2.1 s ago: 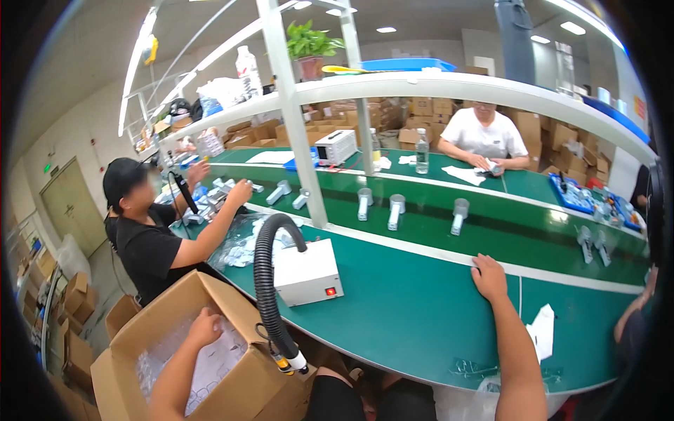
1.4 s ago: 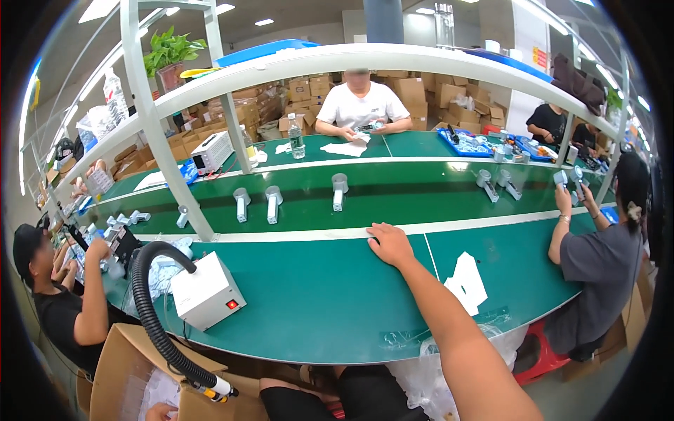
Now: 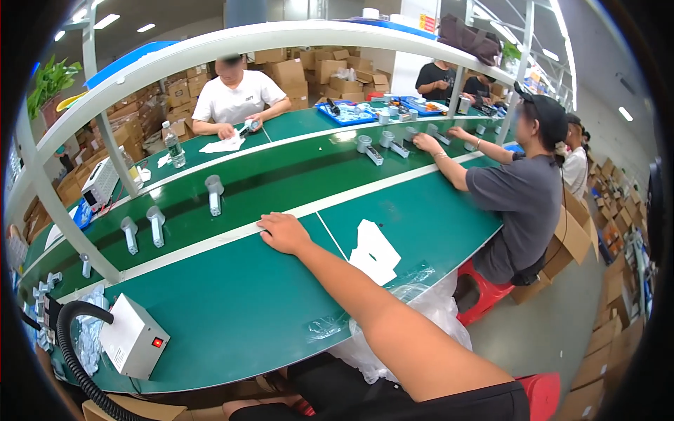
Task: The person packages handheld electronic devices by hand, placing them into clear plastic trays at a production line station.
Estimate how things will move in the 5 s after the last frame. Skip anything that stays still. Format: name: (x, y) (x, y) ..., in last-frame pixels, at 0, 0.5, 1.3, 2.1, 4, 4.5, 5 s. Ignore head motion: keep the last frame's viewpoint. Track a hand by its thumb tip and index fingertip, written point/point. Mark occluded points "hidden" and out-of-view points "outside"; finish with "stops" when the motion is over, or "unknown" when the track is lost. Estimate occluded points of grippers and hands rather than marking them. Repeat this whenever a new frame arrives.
light blue handheld fan: hidden hidden (225, 124) (225, 124) (225, 124) (225, 124) (278, 164)
clear plastic cap: hidden hidden (215, 377) (221, 346) (224, 344) (227, 345) (237, 347)

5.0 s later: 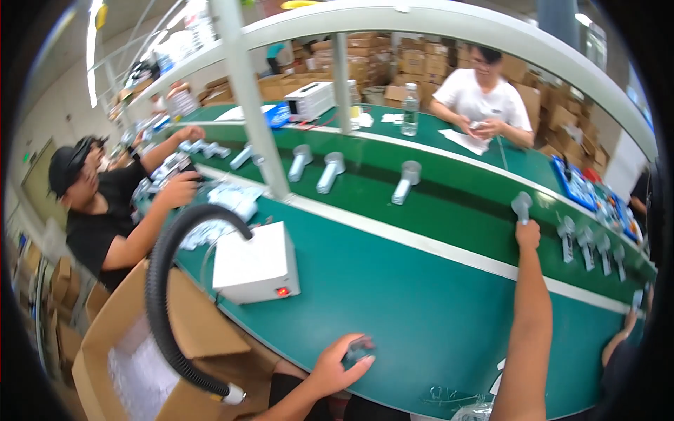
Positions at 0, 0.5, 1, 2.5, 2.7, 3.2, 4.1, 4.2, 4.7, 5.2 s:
light blue handheld fan: (522, 208) outside outside outside outside outside outside outside (487, 207) (477, 205)
clear plastic cap: (359, 350) (262, 397) (227, 413) outside outside outside outside outside (486, 198) (480, 194)
left hand: (370, 360)/(365, 337) (287, 380)/(284, 362) (260, 407)/(247, 389) (312, 412)/outside (318, 416)/outside (314, 414)/(332, 420) outside outside outside/(338, 415) (328, 419)/(339, 409)
right hand: (520, 223)/(527, 225) (418, 377)/(420, 360) (257, 393)/(264, 385) outside outside outside outside outside (466, 216)/(476, 202) (456, 226)/(469, 209)

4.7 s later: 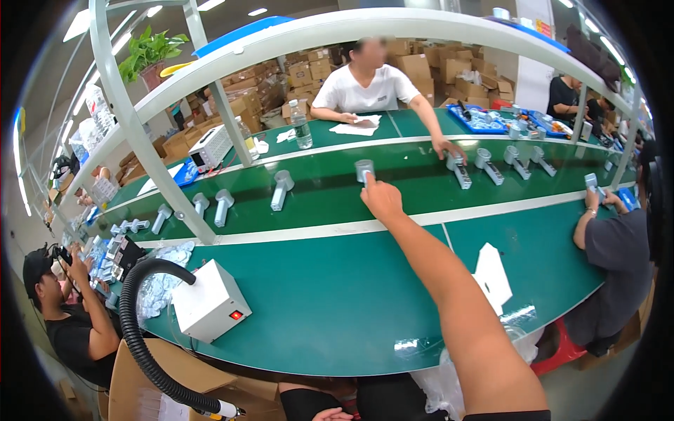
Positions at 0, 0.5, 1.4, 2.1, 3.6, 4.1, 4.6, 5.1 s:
light blue handheld fan: (366, 176) (361, 179) (338, 187) stops
clear plastic cap: (364, 168) (361, 168) (338, 174) stops
left hand: outside/(339, 408) (332, 414)/(338, 403) (363, 420)/(361, 408) outside/(362, 409) outside/(359, 412) (353, 420)/(354, 411) (362, 419)/(362, 408) (361, 401)/(361, 389)
right hand: (365, 191)/(370, 176) (362, 204)/(367, 185) (385, 217)/(383, 211) (388, 217)/(385, 211) (385, 220)/(381, 214) (384, 219)/(380, 213) (391, 219)/(387, 213) (381, 221)/(376, 212)

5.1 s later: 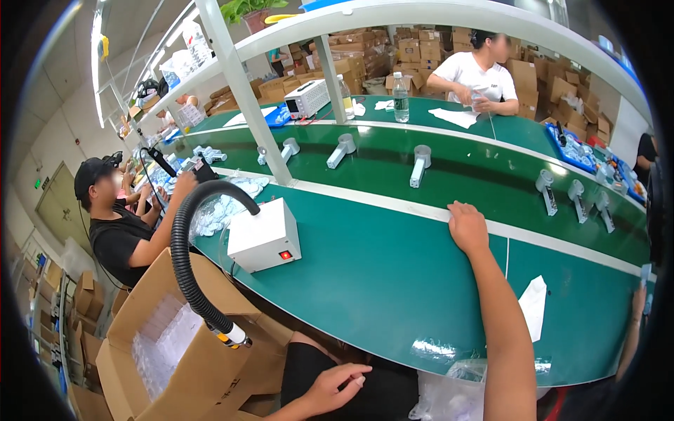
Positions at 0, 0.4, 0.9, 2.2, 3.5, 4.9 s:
light blue handheld fan: hidden (502, 112) (502, 112) (502, 112) (502, 112) (479, 154)
left hand: (360, 379)/(367, 368) (374, 309)/(380, 303) (377, 317)/(377, 312) (409, 336)/(420, 312) (410, 312)/(420, 286) (412, 331)/(423, 302)
right hand: (454, 218)/(453, 208) (455, 220)/(453, 211) (447, 219)/(445, 214) (418, 260)/(432, 243) (335, 270)/(332, 251) (465, 165)/(473, 164)

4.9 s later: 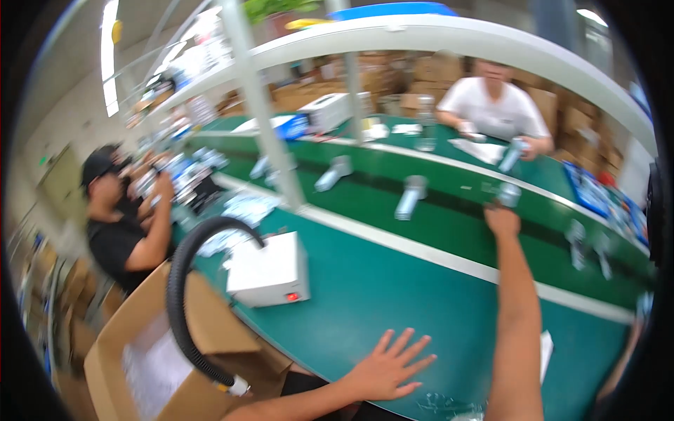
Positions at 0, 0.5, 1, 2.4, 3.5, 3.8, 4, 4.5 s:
light blue handheld fan: (507, 199) (501, 209) (558, 322) (251, 398) outside outside outside outside
clear plastic cap: hidden hidden (181, 342) (256, 402) outside outside outside outside
left hand: (418, 382)/(433, 354) (418, 382)/(430, 356) (180, 359)/(177, 347) (264, 413)/(255, 396) outside/(309, 395) (303, 417)/outside (319, 417)/outside (318, 414)/outside
right hand: (489, 206)/(496, 205) (511, 198)/(510, 199) (552, 296)/(541, 304) (267, 387)/(275, 376) outside outside outside outside

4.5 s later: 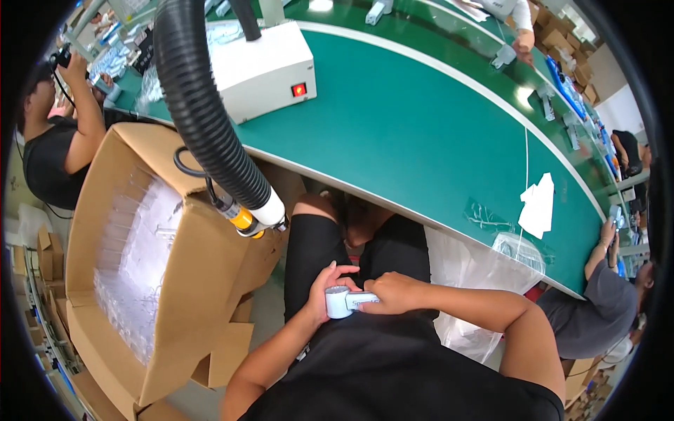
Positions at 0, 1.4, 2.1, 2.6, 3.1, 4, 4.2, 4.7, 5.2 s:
light blue handheld fan: (348, 302) (475, 205) (455, 19) (446, 27) stops
clear plastic cap: (337, 300) (463, 217) (450, 13) (445, 17) stops
light blue handheld fan: (504, 56) (504, 56) (504, 56) (498, 55) (580, 102) (269, 219) (301, 216) (368, 267) (379, 327)
clear plastic cap: hidden hidden hidden hidden hidden (252, 269) (264, 274) (340, 257) (333, 338)
left hand: (332, 263)/(357, 270) (328, 268)/(348, 250) (320, 283)/(324, 271) (217, 316)/(208, 295) (130, 256)/(124, 240) (273, 262)/(260, 246) (289, 278)/(261, 250) (383, 282)/(333, 209) (262, 298)/(346, 256)
right hand: (363, 310)/(376, 296) (480, 201)/(466, 184) (444, 31)/(453, 36) (499, 59)/(497, 56) (584, 141)/(575, 127) (263, 236)/(264, 215) (292, 230)/(290, 212) (372, 291)/(363, 240) (413, 303)/(406, 264)

